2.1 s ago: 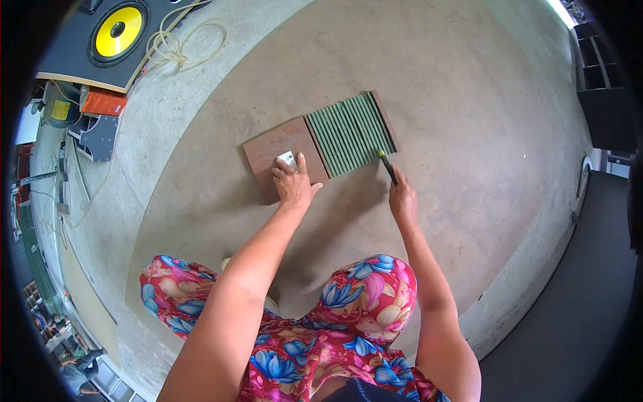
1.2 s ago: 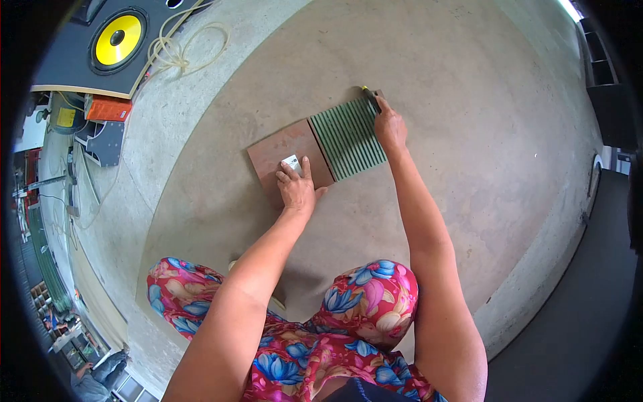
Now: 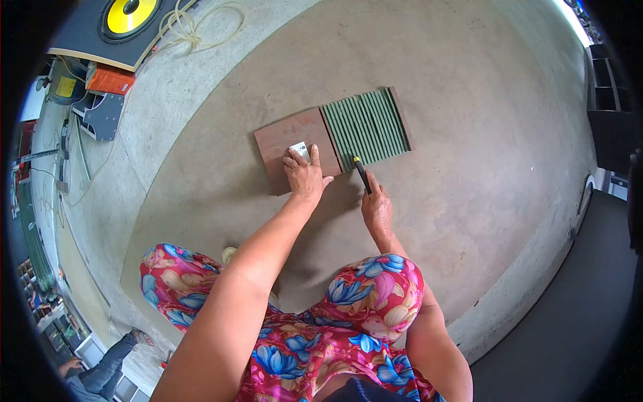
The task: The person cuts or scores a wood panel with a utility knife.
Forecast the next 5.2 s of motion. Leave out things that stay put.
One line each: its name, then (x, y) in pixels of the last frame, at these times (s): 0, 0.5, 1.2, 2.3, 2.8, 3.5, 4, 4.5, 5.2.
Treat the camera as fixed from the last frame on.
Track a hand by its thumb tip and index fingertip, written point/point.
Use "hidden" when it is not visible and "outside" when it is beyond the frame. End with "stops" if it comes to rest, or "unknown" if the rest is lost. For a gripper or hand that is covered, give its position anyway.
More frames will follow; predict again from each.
black and yellow utility knife: (363, 175) (365, 171) (356, 136) (350, 117) (371, 187) (362, 170) (350, 142) (343, 110) (359, 177)
right hand: (369, 193)/(370, 172) (372, 188)/(372, 169) (366, 152)/(366, 133) (364, 133)/(361, 119) (377, 204)/(379, 185) (370, 189)/(371, 170) (362, 160)/(360, 142) (356, 126)/(353, 113) (365, 196)/(367, 175)

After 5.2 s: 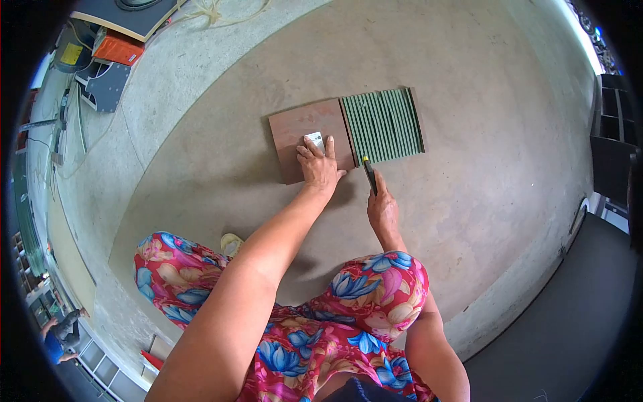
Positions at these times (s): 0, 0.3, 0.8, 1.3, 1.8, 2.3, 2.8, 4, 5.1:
brown wood panel with green grooves: (347, 133) (347, 133) (347, 133) (347, 133) (347, 133) (347, 133) (347, 133) (342, 127) (330, 104)
black and yellow utility knife: (370, 174) (366, 153) (356, 133) (365, 176) (349, 111) (390, 182) (414, 133) (360, 172) (457, 183)
right hand: (374, 193)/(379, 172) (373, 170)/(374, 152) (360, 155)/(362, 136) (367, 193)/(373, 174) (360, 129)/(359, 113) (393, 200)/(398, 181) (421, 150)/(422, 133) (367, 191)/(370, 171) (450, 220)/(457, 183)

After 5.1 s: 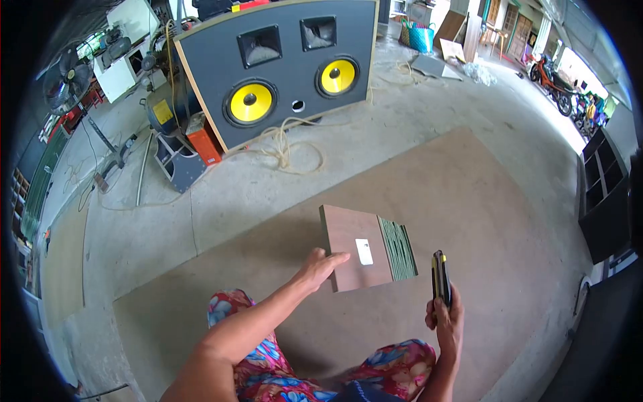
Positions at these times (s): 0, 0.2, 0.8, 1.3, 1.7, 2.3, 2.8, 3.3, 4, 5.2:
brown wood panel with green grooves: (370, 248) (359, 239) (346, 255) (346, 302) (395, 251) hidden hidden (58, 86) (37, 129) (34, 176)
black and yellow utility knife: (441, 280) (392, 276) (377, 271) (387, 336) (515, 363) (621, 230) outside (95, 73) (84, 119) (50, 156)
left hand: (348, 255)/(345, 258) (333, 246)/(334, 249) (334, 265)/(334, 277) (317, 319)/(312, 325) (323, 275)/(316, 279) unknown
right hand: (439, 300)/(442, 282) (399, 302)/(397, 281) (372, 293)/(379, 276) (383, 361)/(393, 341) (510, 394)/(517, 370) (626, 260)/(620, 240) outside (83, 78)/(104, 75) (81, 122)/(87, 118) (48, 160)/(52, 156)

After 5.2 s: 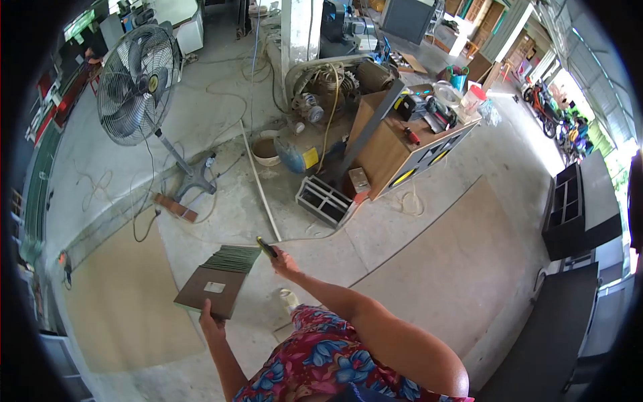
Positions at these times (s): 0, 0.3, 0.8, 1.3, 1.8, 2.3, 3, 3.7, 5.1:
brown wood panel with green grooves: (219, 279) (195, 254) (165, 227) (128, 241) (95, 266) (62, 253) (39, 243) (33, 257) hidden
black and yellow utility knife: (267, 248) (250, 228) (227, 234) (166, 260) (122, 282) (82, 260) (46, 237) (39, 250) hidden
left hand: (205, 300)/(207, 297) (179, 268)/(184, 269) (152, 230)/(156, 232) (122, 245)/(128, 246) (91, 268)/(96, 269) (59, 256)/(64, 257) (38, 247)/(41, 250) (32, 259)/(35, 261) unknown
right hand: (271, 256)/(269, 247) (252, 236)/(253, 232) (221, 242)/(227, 238) (164, 267)/(165, 268) (121, 289)/(122, 288) (82, 264)/(82, 264) (47, 240)/(47, 239) (40, 253)/(40, 253) unknown

